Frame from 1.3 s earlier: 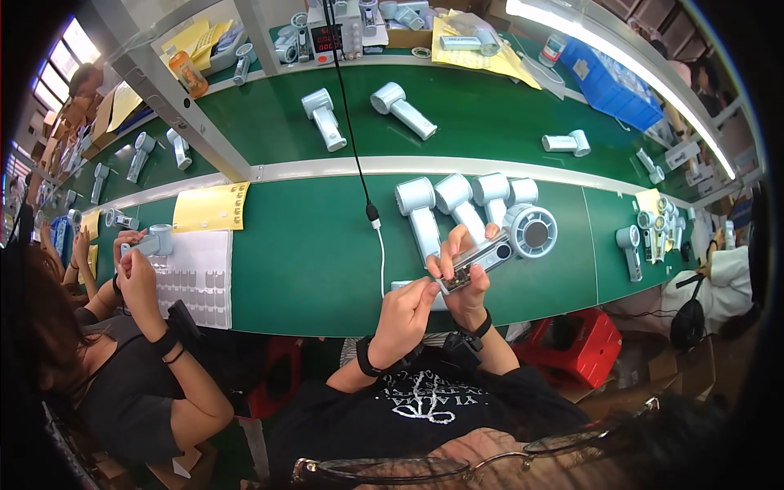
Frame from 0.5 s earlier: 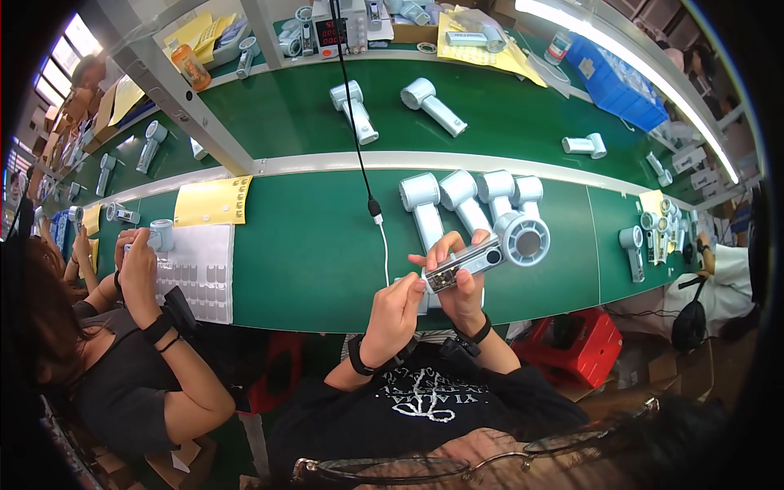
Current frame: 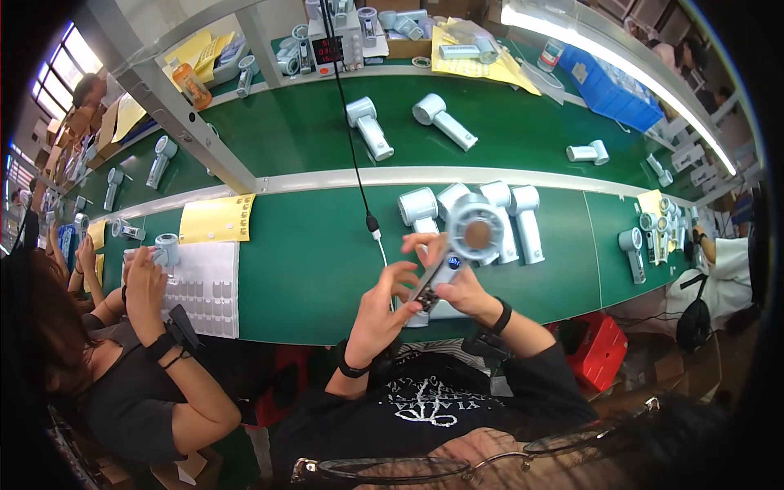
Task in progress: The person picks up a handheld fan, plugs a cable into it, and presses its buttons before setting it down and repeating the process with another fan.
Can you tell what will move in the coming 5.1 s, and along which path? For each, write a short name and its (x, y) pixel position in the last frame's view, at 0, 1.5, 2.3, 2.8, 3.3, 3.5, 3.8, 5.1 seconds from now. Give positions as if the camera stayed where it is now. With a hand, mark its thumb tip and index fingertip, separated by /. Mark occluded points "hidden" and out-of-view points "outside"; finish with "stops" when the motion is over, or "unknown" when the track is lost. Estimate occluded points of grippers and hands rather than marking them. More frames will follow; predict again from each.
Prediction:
light blue handheld fan: (456, 255) (344, 249) (420, 261) (481, 321) (651, 341) (601, 289) (628, 312) (512, 128)
light blue handheld fan: (443, 121) (440, 134) (562, 237) stops
light blue handheld fan: (368, 127) (434, 104) (580, 247) (576, 264) stops
left hand: (423, 295)/(409, 276) (372, 295)/(351, 279) (419, 314)/(401, 290) (429, 342)/(428, 318) (391, 326)/(391, 333) (381, 318)/(382, 326) (386, 311)/(385, 319) (364, 297)/(367, 313)
right hand: (439, 294)/(432, 258) (441, 136)/(458, 115) (563, 255)/(586, 257) (477, 335)/(500, 276) (638, 323)/(655, 277) (663, 318)/(654, 268) (600, 285)/(606, 239) (399, 118)/(422, 109)

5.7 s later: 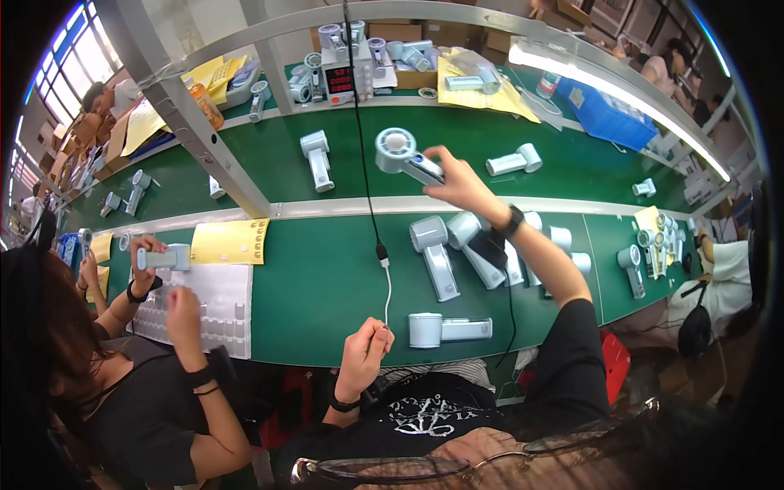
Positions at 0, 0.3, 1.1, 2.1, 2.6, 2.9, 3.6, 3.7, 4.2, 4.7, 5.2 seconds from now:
light blue handheld fan: (409, 158) (498, 232) (494, 254) (489, 290) (487, 303) (486, 308) (653, 327) (619, 307) (520, 160) (541, 165) (541, 165)
light blue handheld fan: (316, 159) (316, 159) (316, 159) (316, 159) (316, 159) (316, 159) (316, 159) (316, 159) (316, 159) (452, 151) (480, 193)
left hand: (383, 328)/(384, 340) (429, 327)/(431, 329) (454, 311)/(453, 309) (422, 329)/(419, 334) (411, 322)/(424, 324) (404, 319)/(413, 327) (377, 308)/(382, 314) (378, 308)/(384, 315) (378, 313)/(386, 320) (374, 313)/(381, 321) (400, 323)/(407, 335)
right hand: (424, 192)/(426, 159) (484, 248)/(465, 230) (460, 286)/(461, 256) (477, 316)/(514, 249) (480, 328)/(514, 270) (485, 331)/(521, 276) (653, 318)/(683, 246) (651, 309)/(690, 256) (517, 146)/(527, 146) (454, 170)/(463, 153) (477, 230)/(463, 215)

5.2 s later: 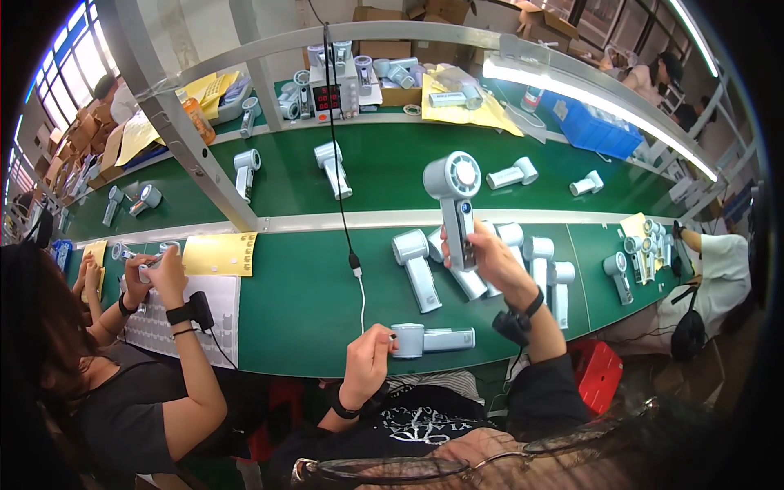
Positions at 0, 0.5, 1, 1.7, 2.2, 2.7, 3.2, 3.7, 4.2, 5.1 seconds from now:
white charging cable with black lead: (361, 285) (390, 286) (373, 298) (374, 292) (372, 291) (373, 285) (365, 283) (364, 282) (362, 282) (302, 302)
light blue handheld fan: (456, 202) (457, 260) (462, 267) (456, 284) (467, 318) (466, 333) (635, 339) (507, 169) (554, 190) (554, 190)
light blue handheld fan: (332, 168) (332, 168) (332, 168) (332, 168) (332, 168) (332, 168) (332, 168) (332, 168) (443, 149) (339, 217)
light blue handheld fan: (245, 173) (245, 173) (245, 173) (245, 173) (245, 173) (245, 173) (245, 173) (245, 173) (245, 173) (330, 223)
left hand: (383, 332)/(391, 343) (441, 337)/(441, 333) (428, 332)/(427, 331) (417, 337)/(413, 338) (412, 350)/(404, 357) (392, 339)/(392, 354) (344, 322)/(354, 327) (345, 318)/(353, 322) (343, 315)/(350, 320) (247, 370)/(271, 370)
right hand: (458, 240)/(445, 226) (468, 282)/(441, 271) (429, 304)/(433, 282) (420, 330)/(451, 282) (477, 339)/(492, 259) (470, 352)/(500, 300) (658, 337)/(650, 248) (516, 160)/(533, 154) (445, 180)/(463, 168) (358, 240)/(368, 209)

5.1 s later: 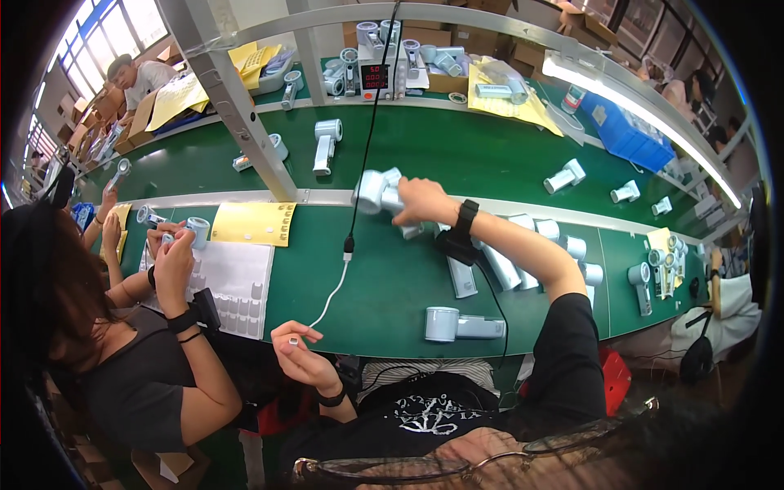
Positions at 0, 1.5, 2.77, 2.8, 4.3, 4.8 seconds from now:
white charging cable with black lead: (342, 278) (412, 282) (412, 288) (412, 287) (403, 265) (398, 264)
light blue handheld fan: (394, 194) (545, 259) (534, 254) (534, 254) (656, 322) (610, 239)
light blue handheld fan: (381, 200) (396, 224) stops
left hand: (278, 345)/(301, 346) (466, 329)/(464, 334) (485, 315)/(487, 320) (484, 315)/(487, 321) (386, 307)/(393, 318) (384, 299)/(390, 311)
right hand: (397, 222)/(408, 192) (536, 280)/(511, 264) (509, 280)/(503, 255) (508, 281)/(503, 255) (674, 325)/(658, 263) (630, 241)/(634, 207)

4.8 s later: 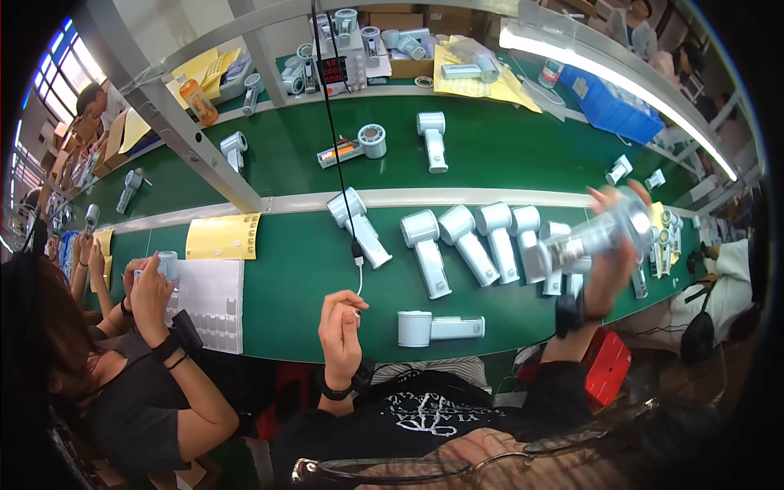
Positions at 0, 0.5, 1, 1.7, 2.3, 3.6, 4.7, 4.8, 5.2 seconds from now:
white charging cable with black lead: (360, 271) (360, 271) (358, 274) (378, 288) (377, 290) (374, 285) (368, 272) stops
light blue handheld fan: (593, 238) (502, 147) (622, 167) stops
light blue handheld fan: (432, 140) (432, 140) (437, 128) (495, 260) (486, 262) (488, 297) (656, 345) (660, 387) (491, 142)
left hand: (348, 309)/(357, 319) (353, 312)/(362, 321) (359, 319)/(369, 328) (443, 328)/(443, 334) (450, 318)/(450, 316) (427, 323)/(429, 329) (358, 297)/(368, 302) (360, 296)/(369, 301) (363, 308)/(371, 310)
right hand: (620, 233)/(624, 190) (486, 129)/(509, 119) (464, 160)/(469, 136) (496, 269)/(475, 247) (465, 281)/(465, 256) (484, 312)/(504, 245) (671, 380)/(715, 364) (672, 392)/(714, 317) (487, 126)/(506, 109)

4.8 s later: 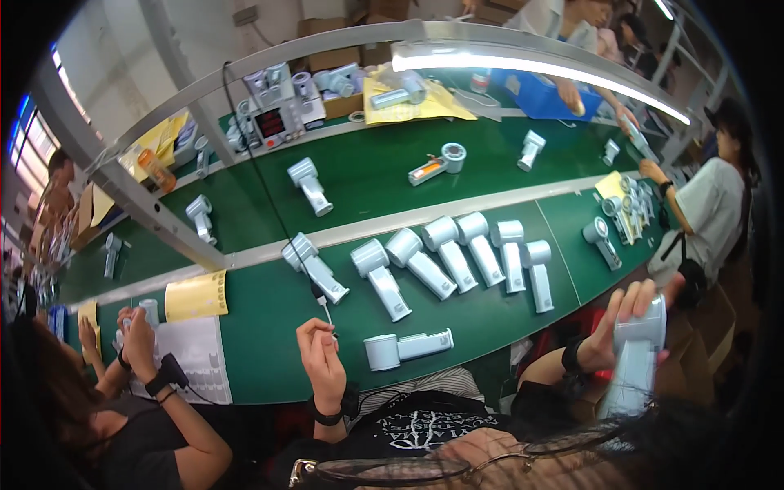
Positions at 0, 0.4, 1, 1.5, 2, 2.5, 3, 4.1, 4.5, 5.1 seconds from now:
white charging cable with black lead: (325, 307) (325, 309) (323, 313) (323, 315) (337, 321) (334, 321) (332, 314) (338, 318) (334, 311) (329, 304)
light blue handheld fan: (636, 352) (411, 166) (397, 164) stops
light blue handheld fan: (309, 185) (309, 185) (331, 179) (372, 199) (413, 266) (420, 271) (426, 284) (442, 317) (449, 329) (630, 309)
left hand: (322, 332)/(333, 335) (327, 342)/(336, 343) (324, 349)/(336, 350) (345, 350)/(356, 355) (415, 341)/(414, 339) (403, 333)/(403, 333) (396, 335)/(390, 336) (387, 353)/(396, 346) (380, 349)/(387, 357) (324, 326)/(331, 328)
right hand: (652, 353)/(682, 265) (417, 149)/(433, 127) (342, 195)/(349, 174) (400, 236)/(393, 209) (435, 285)/(405, 274) (405, 302)/(404, 281) (398, 319)/(412, 281) (446, 342)/(463, 272) (445, 346)/(478, 291) (659, 363)/(691, 290)

